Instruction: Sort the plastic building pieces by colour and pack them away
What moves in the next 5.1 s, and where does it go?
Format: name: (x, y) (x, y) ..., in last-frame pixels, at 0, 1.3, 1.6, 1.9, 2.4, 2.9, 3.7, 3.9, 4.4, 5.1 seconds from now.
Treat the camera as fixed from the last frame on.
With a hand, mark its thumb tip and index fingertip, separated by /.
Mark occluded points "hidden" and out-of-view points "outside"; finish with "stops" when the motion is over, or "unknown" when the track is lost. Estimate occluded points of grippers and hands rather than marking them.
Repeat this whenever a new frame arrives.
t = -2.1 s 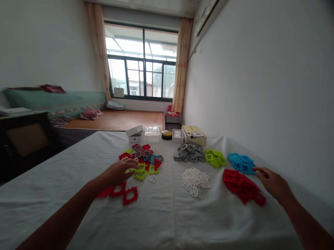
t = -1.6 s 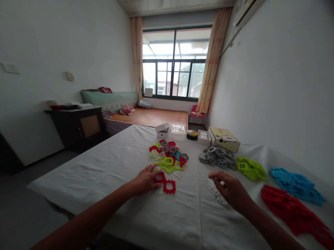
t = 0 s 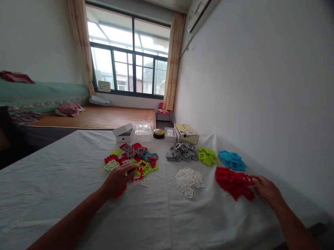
red square frame piece: (130, 172) (248, 174) (247, 182) hidden hidden hidden hidden hidden hidden hidden
solid red square tile: (120, 191) (120, 189) (128, 179) (129, 164) (132, 175) (134, 170) (139, 167) (145, 171) (166, 173) (237, 172)
red triangle piece: (152, 162) (152, 162) (152, 162) (152, 162) (151, 163) (149, 174) (238, 173) hidden hidden hidden
left hand: (136, 171)/(139, 168) (116, 198)/(126, 189) (126, 180)/(127, 182) (128, 159)/(130, 161) (131, 170)/(134, 168) (131, 171)/(134, 166) (136, 169)/(137, 167) (139, 173)/(141, 173) (139, 176)/(143, 170) (134, 169)/(132, 176)
right hand: (252, 178)/(251, 180) (252, 171)/(251, 173) (253, 180)/(252, 183) (209, 162)/(206, 160) (152, 166)/(150, 159) (151, 171)/(151, 171) (238, 167)/(238, 169) (204, 166)/(202, 165) (168, 175)/(168, 166) (240, 168)/(238, 169)

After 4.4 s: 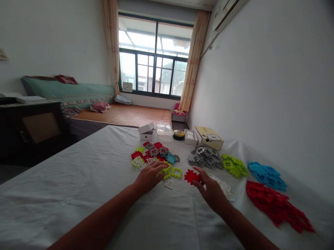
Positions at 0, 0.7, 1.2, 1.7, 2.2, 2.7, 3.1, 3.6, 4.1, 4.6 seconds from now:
solid red square tile: (192, 176) (276, 190) hidden hidden hidden hidden hidden hidden hidden hidden
red square tile: hidden hidden hidden (156, 150) (158, 154) (162, 160) (175, 176) (200, 187) (281, 209) hidden
red window tile: hidden hidden hidden hidden hidden hidden hidden hidden (140, 154) (150, 155)
red triangle piece: hidden (165, 164) (165, 164) (166, 173) (172, 195) stops
left hand: (165, 175)/(168, 170) (160, 167)/(157, 174) (150, 163)/(150, 158) (149, 163)/(147, 153) (149, 164)/(148, 164) (148, 164)/(149, 162) (154, 167)/(156, 164) (151, 166)/(152, 166) (152, 162)/(152, 161) (148, 155)/(148, 160)
right hand: (196, 180)/(194, 170) (282, 186)/(276, 186) (186, 169)/(182, 167) (159, 167)/(154, 155) (156, 159)/(156, 149) (162, 169)/(159, 158) (174, 183)/(173, 176) (199, 198)/(196, 181) (274, 209)/(282, 200) (212, 198)/(210, 189)

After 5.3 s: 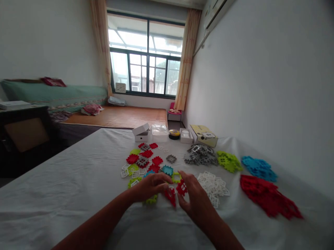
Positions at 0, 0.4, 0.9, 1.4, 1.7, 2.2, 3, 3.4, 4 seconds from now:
red window tile: (182, 187) (290, 201) hidden hidden hidden hidden hidden hidden hidden
solid red square tile: (157, 160) (157, 160) (157, 160) (155, 162) (154, 161) (161, 178) (289, 198) hidden hidden
solid red square tile: (154, 168) (154, 168) (154, 168) (154, 168) (151, 171) (150, 169) (152, 163) (160, 167) (195, 171)
left hand: (167, 185)/(169, 185) (160, 172)/(162, 170) (148, 163)/(150, 162) (150, 173)/(150, 174) (149, 176)/(150, 171) (149, 171)/(152, 168) (152, 166)/(153, 162) (156, 169)/(160, 166) (152, 170)/(160, 167)
right hand: (182, 192)/(180, 173) (279, 200)/(284, 191) (205, 183)/(200, 174) (158, 163)/(158, 159) (157, 162)/(157, 159) (166, 181)/(164, 177) (272, 191)/(278, 188) (217, 179)/(214, 172) (201, 170)/(201, 167)

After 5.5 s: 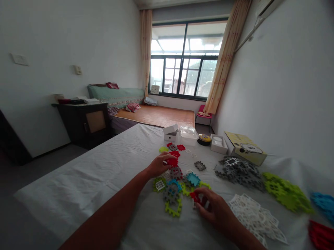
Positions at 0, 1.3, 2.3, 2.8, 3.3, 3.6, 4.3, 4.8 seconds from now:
red square tile: (172, 162) (266, 198) hidden hidden hidden hidden hidden hidden
solid red square tile: hidden (170, 161) (191, 185) (259, 192) hidden hidden hidden hidden
left hand: (171, 166)/(176, 157) (170, 159)/(171, 158) (186, 181)/(189, 183) (183, 170)/(185, 168) (171, 159)/(172, 158) (167, 170)/(171, 163) (166, 159)/(167, 160) (166, 163)/(169, 160)
right hand: (199, 205)/(194, 196) (284, 206)/(277, 200) (206, 203)/(205, 179) (259, 203)/(257, 184) outside (217, 194)/(211, 187) (172, 169)/(176, 165) (176, 167)/(178, 159)

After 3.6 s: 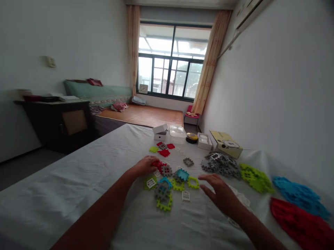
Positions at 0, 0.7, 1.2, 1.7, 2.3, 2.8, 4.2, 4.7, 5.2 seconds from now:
red window tile: (163, 169) (162, 169) (166, 163) (166, 173) (189, 174) (300, 209) hidden hidden hidden
red window tile: (157, 164) (155, 158) (157, 161) (159, 165) (159, 159) (164, 161) outside hidden hidden
left hand: (158, 168)/(161, 162) (156, 158)/(157, 159) (156, 162)/(159, 159) (160, 170)/(161, 162) (161, 165)/(162, 158) (166, 166)/(166, 158) (171, 169)/(173, 166) (154, 156)/(156, 152) (153, 158)/(153, 154)
right hand: (203, 185)/(198, 179) (163, 167)/(166, 164) (166, 165)/(168, 158) (171, 177)/(172, 166) (190, 182)/(189, 168) (301, 206)/(305, 203) outside (218, 186)/(213, 177) (166, 147)/(167, 146)

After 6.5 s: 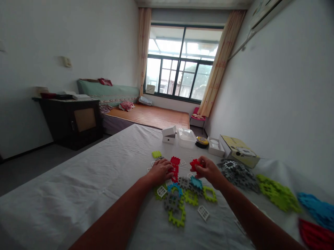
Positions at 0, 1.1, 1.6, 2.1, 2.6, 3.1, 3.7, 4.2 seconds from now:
solid red square tile: (196, 165) outside hidden hidden hidden hidden hidden hidden
red cut-out square tile: (174, 169) (170, 164) (190, 180) (203, 193) outside hidden hidden hidden
blue square tile: (196, 183) (196, 183) (196, 183) (196, 183) (196, 183) (196, 183) (196, 179) (304, 182)
grey window tile: (161, 161) hidden (168, 159) (168, 159) (168, 159) hidden hidden hidden
left hand: (173, 175)/(175, 170) (171, 164)/(170, 161) (191, 182)/(191, 181) (194, 190)/(200, 185) (190, 186)/(193, 186) (179, 172)/(181, 170) (172, 167)/(175, 166) (171, 166)/(172, 164)
right hand: (194, 164)/(198, 165) outside (233, 202)/(226, 188) (211, 209)/(206, 191) outside (317, 238)/(315, 222) (202, 184)/(196, 180) (316, 190)/(314, 187)

